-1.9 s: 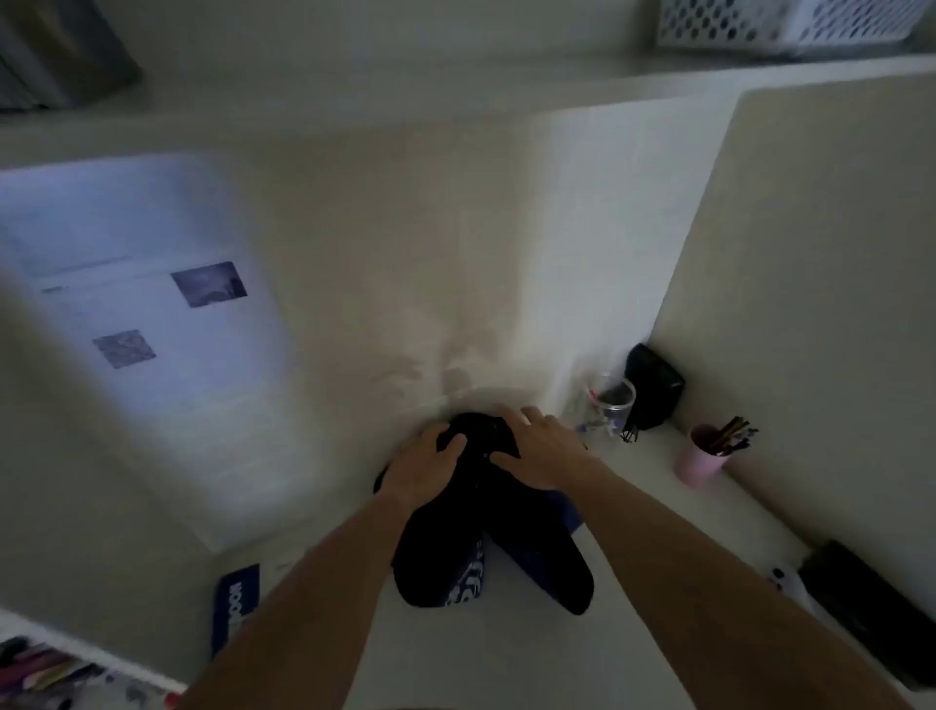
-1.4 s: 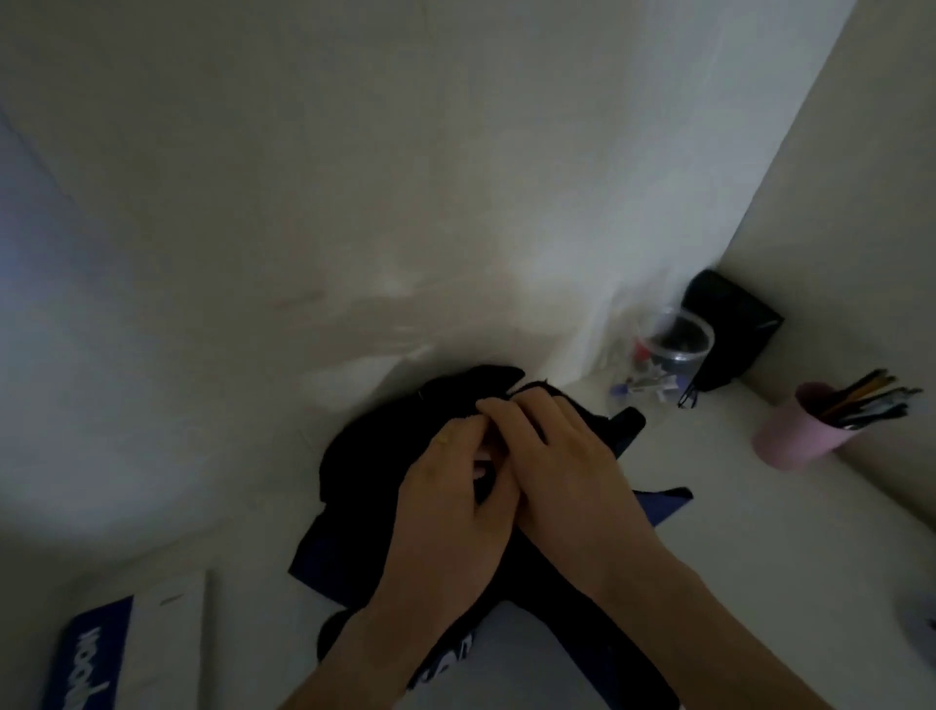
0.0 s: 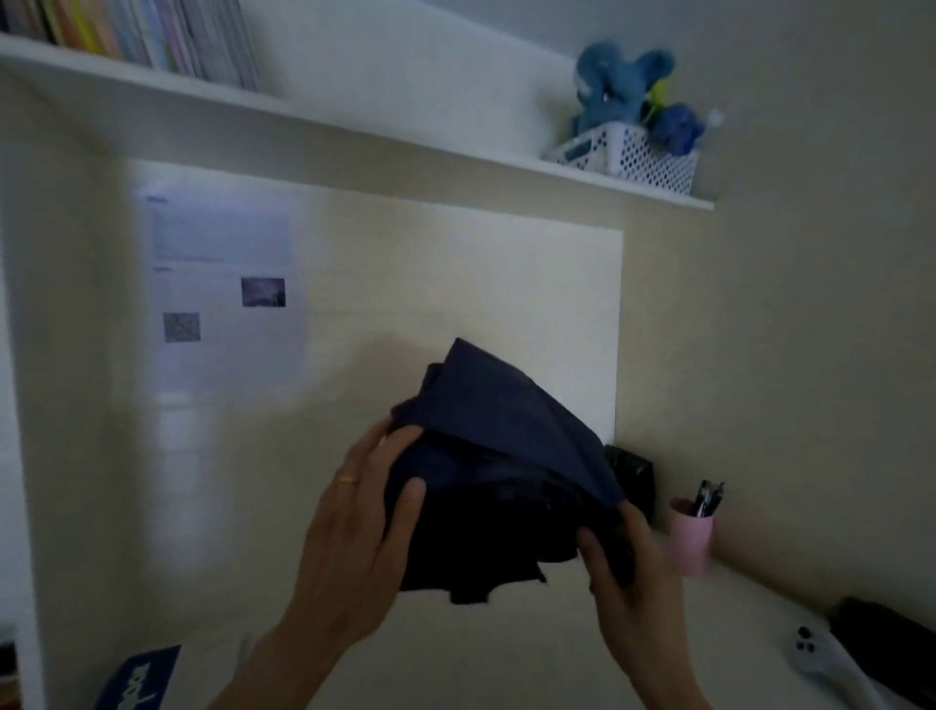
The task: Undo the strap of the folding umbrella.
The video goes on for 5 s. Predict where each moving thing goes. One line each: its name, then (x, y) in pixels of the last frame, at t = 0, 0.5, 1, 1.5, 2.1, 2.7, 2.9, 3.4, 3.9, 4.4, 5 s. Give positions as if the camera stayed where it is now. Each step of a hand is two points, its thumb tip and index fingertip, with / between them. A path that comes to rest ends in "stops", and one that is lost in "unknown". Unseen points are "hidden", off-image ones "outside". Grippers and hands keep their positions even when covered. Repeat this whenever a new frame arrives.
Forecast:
navy folding umbrella: (500, 476) (593, 338) (604, 318) (576, 319) (458, 403) (444, 561) (439, 662) (420, 677) (462, 662) (437, 603) (391, 556)
left hand: (410, 481)/(416, 430) (342, 300)/(347, 261) (372, 313)/(383, 283) (304, 257)/(343, 259) (515, 381)/(490, 411) (407, 465)/(420, 473) (407, 566)/(400, 587) (421, 548)/(417, 556) (439, 628)/(402, 642) (465, 662)/(412, 590) (340, 578)/(376, 518)
right hand: (581, 537)/(594, 496) (619, 428)/(618, 427) (611, 407)/(621, 404) (582, 419)/(608, 394) (570, 476)/(565, 451) (541, 600)/(540, 543) outside/(511, 692) (393, 567)/(436, 555) (532, 595)/(539, 607) (471, 563)/(451, 561) (468, 537)/(462, 541)

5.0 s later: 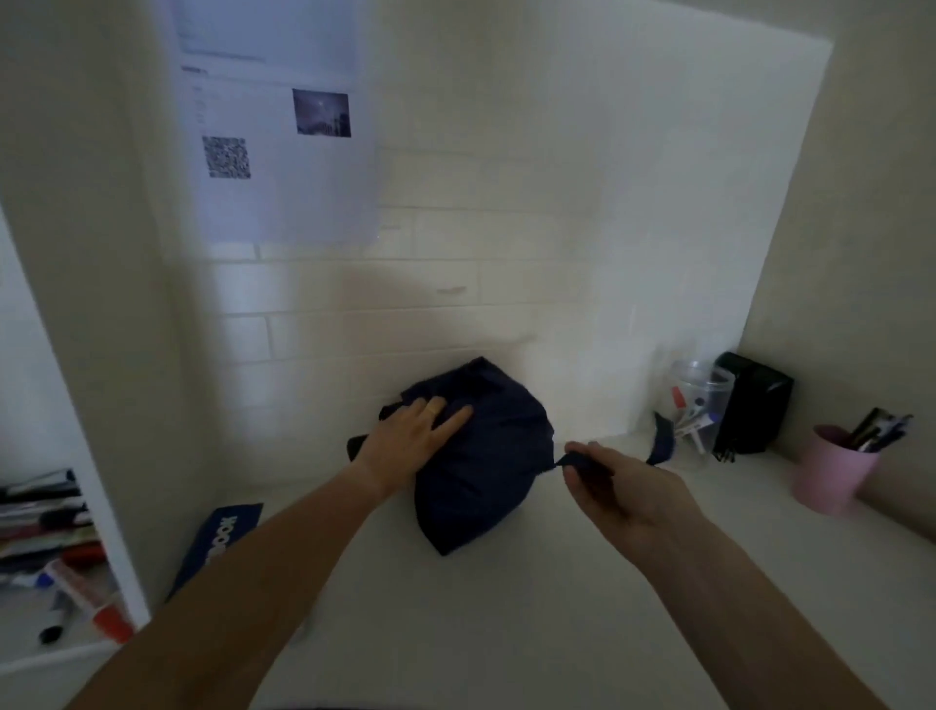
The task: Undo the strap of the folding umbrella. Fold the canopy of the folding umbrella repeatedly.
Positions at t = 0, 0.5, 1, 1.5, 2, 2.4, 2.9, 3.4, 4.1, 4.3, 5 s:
navy folding umbrella: (475, 454) (470, 518) (482, 487) (477, 418) (506, 547) (514, 567) (515, 556) (505, 559) (477, 537) (478, 541) (482, 556)
left hand: (415, 465)/(456, 409) (419, 577)/(424, 448) (412, 476)/(386, 507) (399, 417)/(400, 423) (410, 490)/(426, 470) (505, 560)/(487, 511) (496, 524)/(479, 480) (530, 677)/(541, 617) (456, 650)/(469, 577) (447, 681)/(466, 584) (444, 482)/(438, 472)
right hand: (578, 450)/(568, 453) (565, 544)/(564, 529) (531, 348)/(533, 333) (580, 413)/(588, 391) (591, 684)/(588, 663) outside outside outside (497, 666)/(494, 584) (500, 687)/(495, 582) (552, 508)/(551, 496)

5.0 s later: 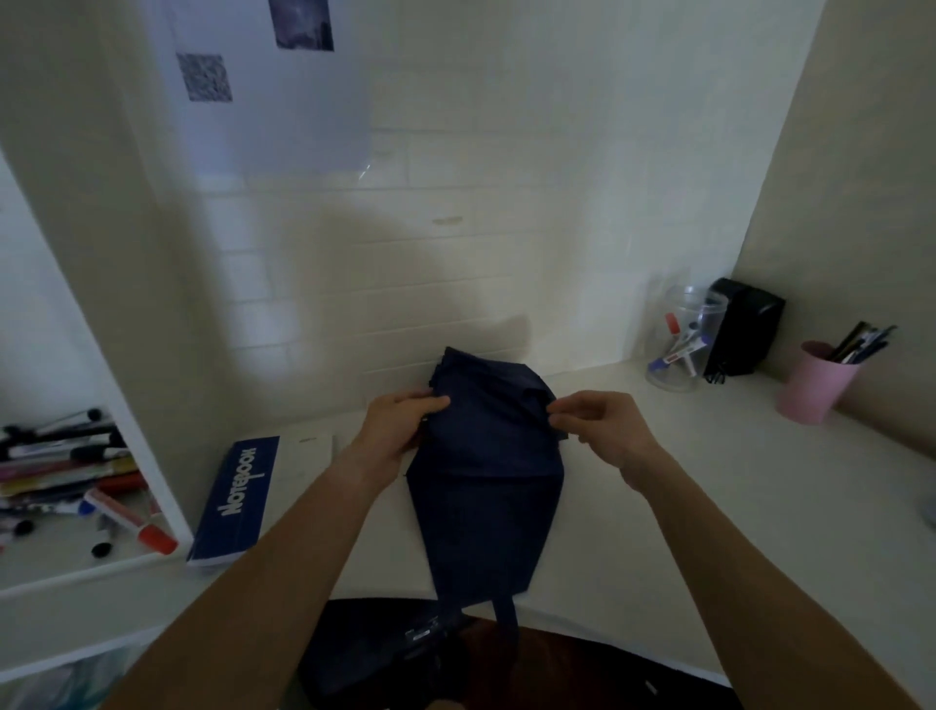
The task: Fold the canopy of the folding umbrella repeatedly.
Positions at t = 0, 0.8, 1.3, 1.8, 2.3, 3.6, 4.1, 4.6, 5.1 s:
left hand: (451, 404)/(444, 397) (457, 357)/(455, 361) (427, 372)/(428, 384) (441, 421)/(446, 407) (450, 527)/(456, 517) (460, 521)/(453, 510) (463, 584)/(474, 505) (447, 473)/(433, 473) (446, 378)/(443, 380)
right hand: (553, 424)/(552, 413) (550, 381)/(548, 381) (546, 418)/(546, 399) (545, 451)/(538, 422) (547, 544)/(537, 513) (506, 563)/(501, 517) (525, 568)/(512, 494) (528, 489)/(527, 447) (523, 393)/(529, 385)

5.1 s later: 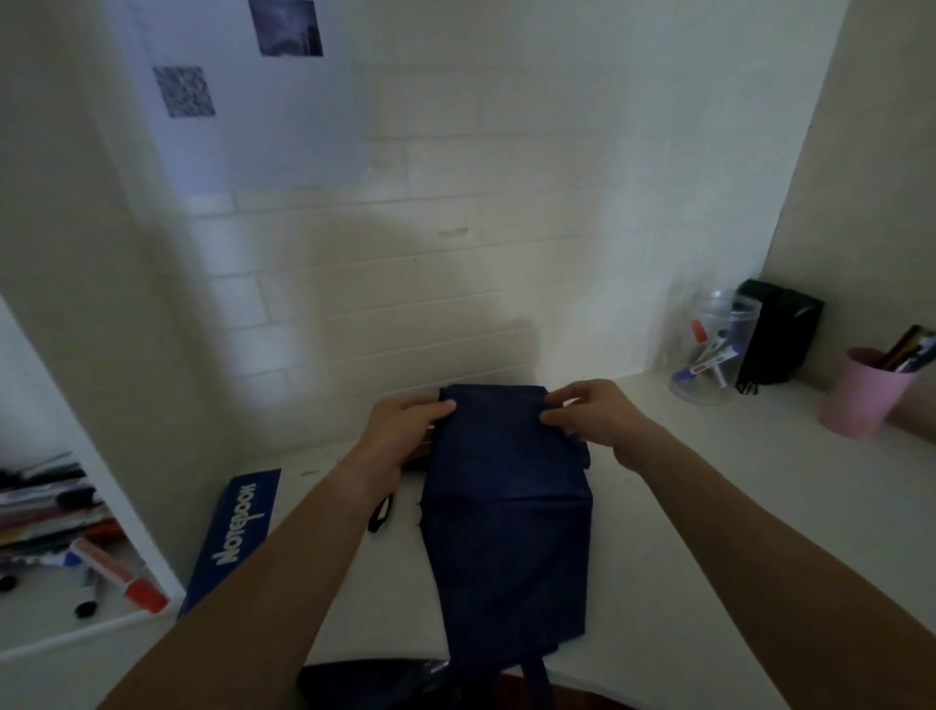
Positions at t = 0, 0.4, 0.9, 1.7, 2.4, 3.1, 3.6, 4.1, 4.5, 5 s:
navy folding umbrella: (506, 505) (505, 516) (506, 524) (504, 511) (504, 518) (506, 520) (505, 516) stops
left hand: (456, 406)/(453, 406) (441, 464)/(437, 450) (455, 624)/(458, 604) (472, 571)/(487, 552) (499, 647)/(501, 554) (494, 648)/(485, 537) (488, 640)/(469, 537) (453, 542)/(427, 524) (460, 576)/(461, 541) (470, 580)/(464, 535)
right hand: (541, 418)/(547, 408) (561, 464)/(554, 440) (577, 593)/(564, 558) (591, 638)/(571, 626) (539, 622)/(519, 541) (533, 442)/(551, 408) (580, 538)/(569, 520) (583, 595)/(574, 582) (592, 619)/(582, 612) (527, 554)/(513, 527)

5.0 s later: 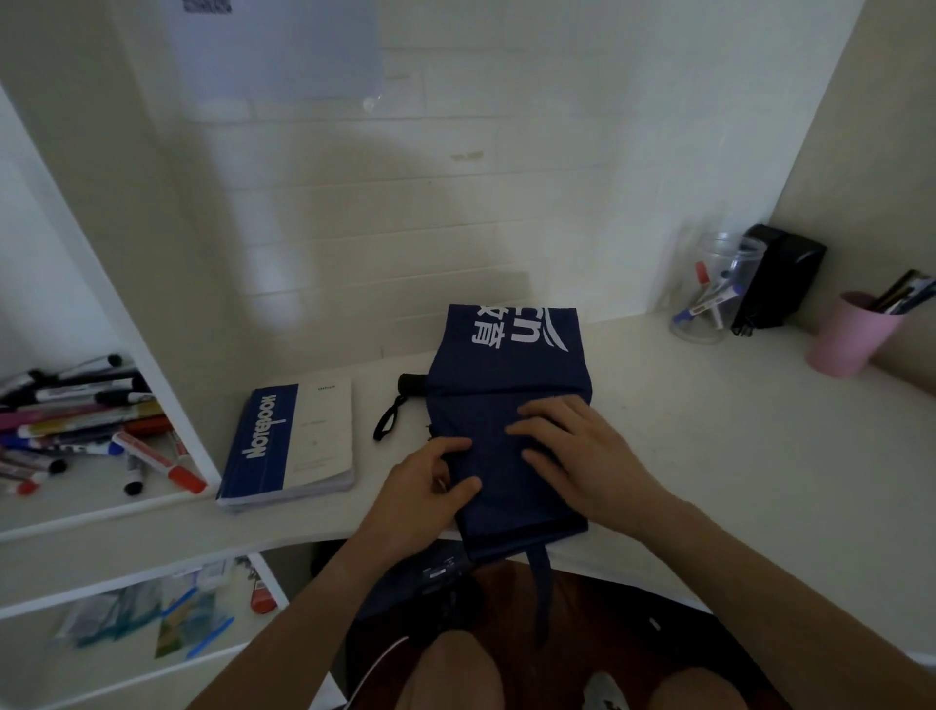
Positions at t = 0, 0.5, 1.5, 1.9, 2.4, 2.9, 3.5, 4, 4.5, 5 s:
left hand: (475, 474)/(471, 438) (486, 483)/(475, 458) (532, 485)/(532, 449) (542, 509)/(533, 459) (538, 509)/(516, 454) (536, 510)/(515, 455) (537, 518)/(515, 454) (535, 522)/(516, 452) (513, 503)/(501, 430) (467, 520)/(459, 428)
right hand: (528, 452)/(516, 432) (534, 501)/(513, 458) (579, 500)/(585, 518) (570, 511)/(574, 511) (577, 531)/(579, 502) (571, 518)/(559, 496) (580, 534)/(585, 531) (574, 526)/(550, 484) (523, 488)/(511, 447) (541, 510)/(526, 447)

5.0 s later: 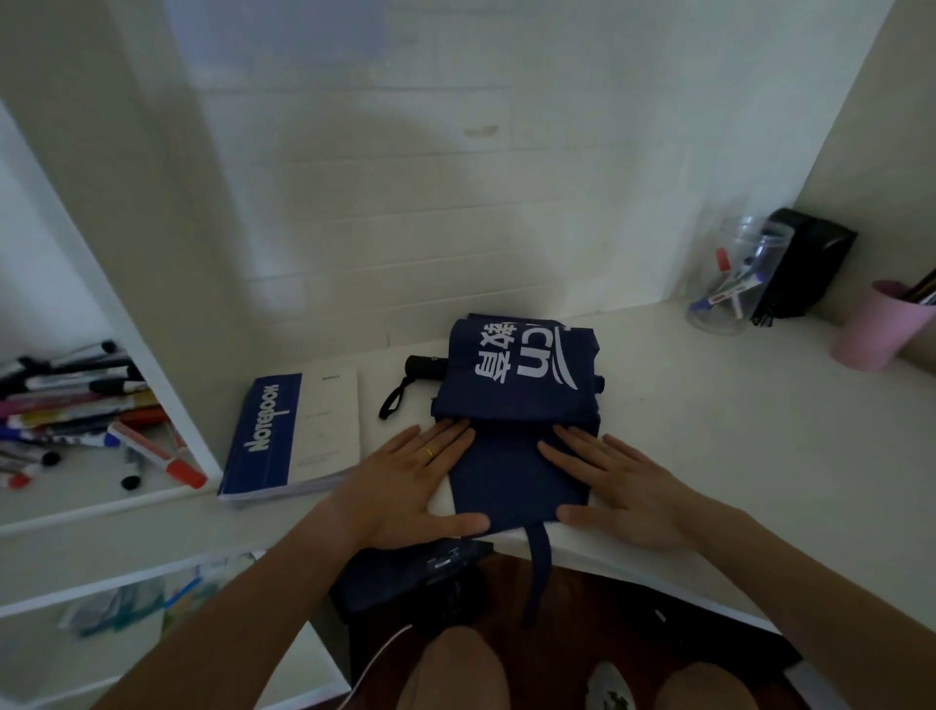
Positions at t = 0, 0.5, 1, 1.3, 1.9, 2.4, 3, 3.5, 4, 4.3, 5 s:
left hand: (482, 519)/(472, 422) (486, 519)/(481, 440) (480, 516)/(478, 436) (479, 519)/(468, 436) (473, 443)/(459, 443) (473, 480)/(451, 403) (472, 477)/(481, 453) (474, 485)/(478, 448) (471, 499)/(471, 451) (474, 510)/(474, 450) (493, 429)/(502, 405)
right hand: (559, 509)/(542, 442) (562, 345)/(576, 337) (592, 459)/(575, 424) (584, 480)/(583, 463) (580, 520)/(576, 517) (584, 518)/(575, 510) (603, 449)/(610, 438) (571, 469)/(610, 457) (570, 511)/(573, 495) (530, 505)/(525, 456) (535, 511)/(530, 449)

